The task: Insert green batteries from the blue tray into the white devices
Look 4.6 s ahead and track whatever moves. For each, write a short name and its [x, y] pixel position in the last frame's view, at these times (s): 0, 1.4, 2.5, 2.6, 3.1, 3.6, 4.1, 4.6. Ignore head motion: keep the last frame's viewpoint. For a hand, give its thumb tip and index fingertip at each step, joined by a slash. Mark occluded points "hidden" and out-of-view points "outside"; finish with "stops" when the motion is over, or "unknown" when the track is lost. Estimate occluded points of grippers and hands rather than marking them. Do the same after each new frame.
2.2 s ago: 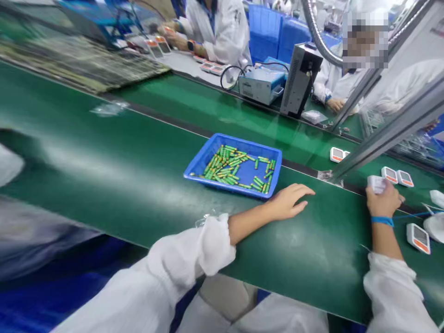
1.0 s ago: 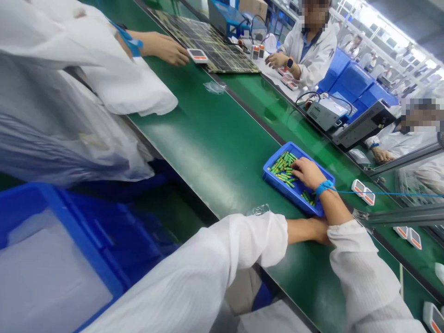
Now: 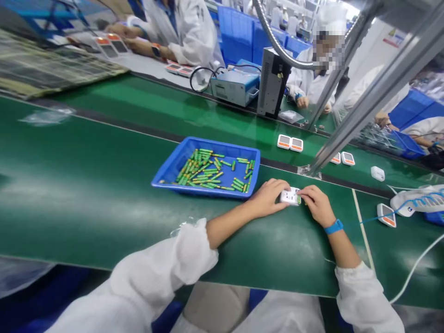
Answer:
right hand: [303, 194]/[296, 195] [301, 199]/[293, 193] [303, 205]/[292, 200] [303, 206]/[291, 199] [301, 204]/[300, 197] [304, 211]/[295, 205] [305, 198]/[303, 200] [308, 208]/[298, 196]

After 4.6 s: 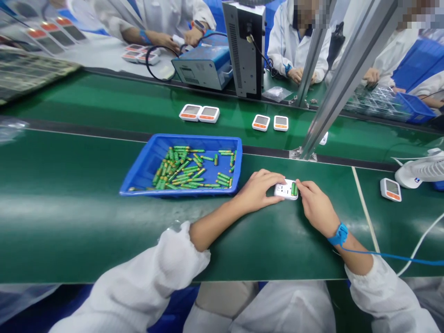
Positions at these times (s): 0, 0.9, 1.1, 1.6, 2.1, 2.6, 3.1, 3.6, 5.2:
white device with orange-trimmed screen: [287, 190] [284, 189] [284, 189] [284, 188] [292, 193] [357, 187] [373, 197] hidden hidden
white device: [324, 138] [324, 138] [324, 138] [324, 138] [324, 138] [324, 138] [324, 138] [256, 128] hidden
left hand: [282, 199]/[286, 185] [284, 198]/[287, 185] [284, 198]/[287, 184] [284, 197]/[286, 184] [285, 200]/[291, 186] [283, 192]/[290, 172] [283, 190]/[289, 188] [278, 183]/[284, 180] unknown
right hand: [303, 193]/[291, 182] [299, 185]/[300, 183] [298, 184]/[297, 183] [302, 195]/[289, 186] [293, 195]/[290, 187] [356, 195]/[352, 182] [294, 166]/[288, 155] [266, 139]/[271, 121] [212, 182]/[216, 173]

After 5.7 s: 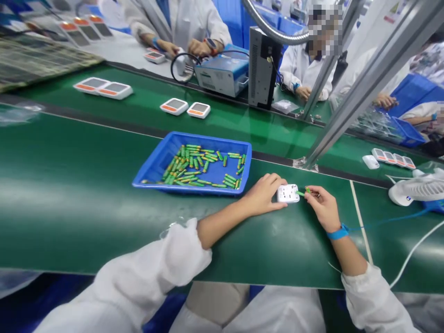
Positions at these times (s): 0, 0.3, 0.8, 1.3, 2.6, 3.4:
white device: [288, 193] [288, 194] [286, 195] [286, 195] [288, 197] [317, 178]
green batteries: [300, 193] [299, 193] [299, 197] [298, 196] [300, 197] [327, 186]
left hand: [285, 206]/[287, 187] [285, 206]/[287, 188] [286, 206]/[288, 189] [286, 207]/[289, 189] [286, 207]/[293, 188] [286, 200]/[295, 181]
right hand: [305, 194]/[306, 190] [301, 196]/[302, 192] [299, 204]/[299, 202] [300, 202]/[296, 199] [298, 202]/[301, 184] [326, 187]/[327, 182]

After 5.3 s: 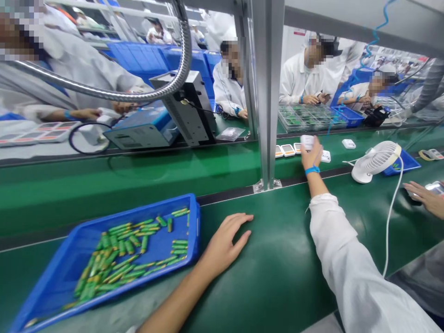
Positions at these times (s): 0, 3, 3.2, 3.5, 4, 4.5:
white device: [307, 142] hidden [305, 154] [307, 155] [309, 170] [277, 245]
white device: [325, 156] hidden hidden hidden [320, 173] [289, 247]
white device: [349, 143] [349, 143] [349, 143] [345, 140] [359, 151] outside
left hand: [247, 231]/[253, 219] [305, 177]/[302, 158] [309, 167]/[300, 143] [310, 165]/[305, 149] [309, 182]/[306, 163] [283, 252]/[276, 224]

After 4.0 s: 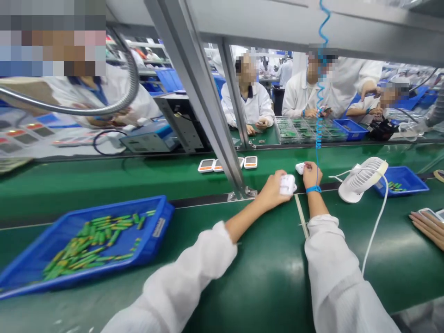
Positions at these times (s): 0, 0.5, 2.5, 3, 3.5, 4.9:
white device: [287, 184] [229, 260] [206, 296] stops
white device: [292, 188] [233, 258] hidden hidden [211, 259] [211, 259]
green battery: hidden hidden hidden hidden [128, 225] [209, 233]
left hand: [289, 196]/[287, 176] [237, 273]/[233, 240] unknown
right hand: [306, 167]/[304, 164] [280, 206]/[272, 201] [123, 224]/[130, 218] [125, 231]/[129, 228] [124, 235]/[129, 225] [210, 238]/[208, 234]

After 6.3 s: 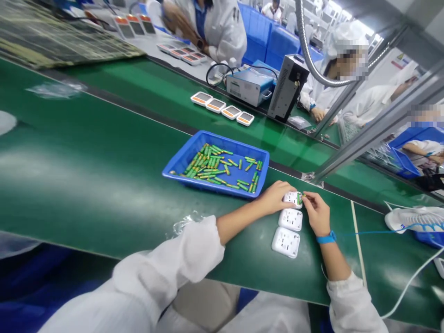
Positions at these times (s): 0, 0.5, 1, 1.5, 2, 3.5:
right hand: [304, 198]/[303, 195] [305, 209]/[298, 194] [303, 194]/[302, 194] [303, 197]/[301, 195] [304, 204]/[296, 195] [280, 208]/[280, 204]

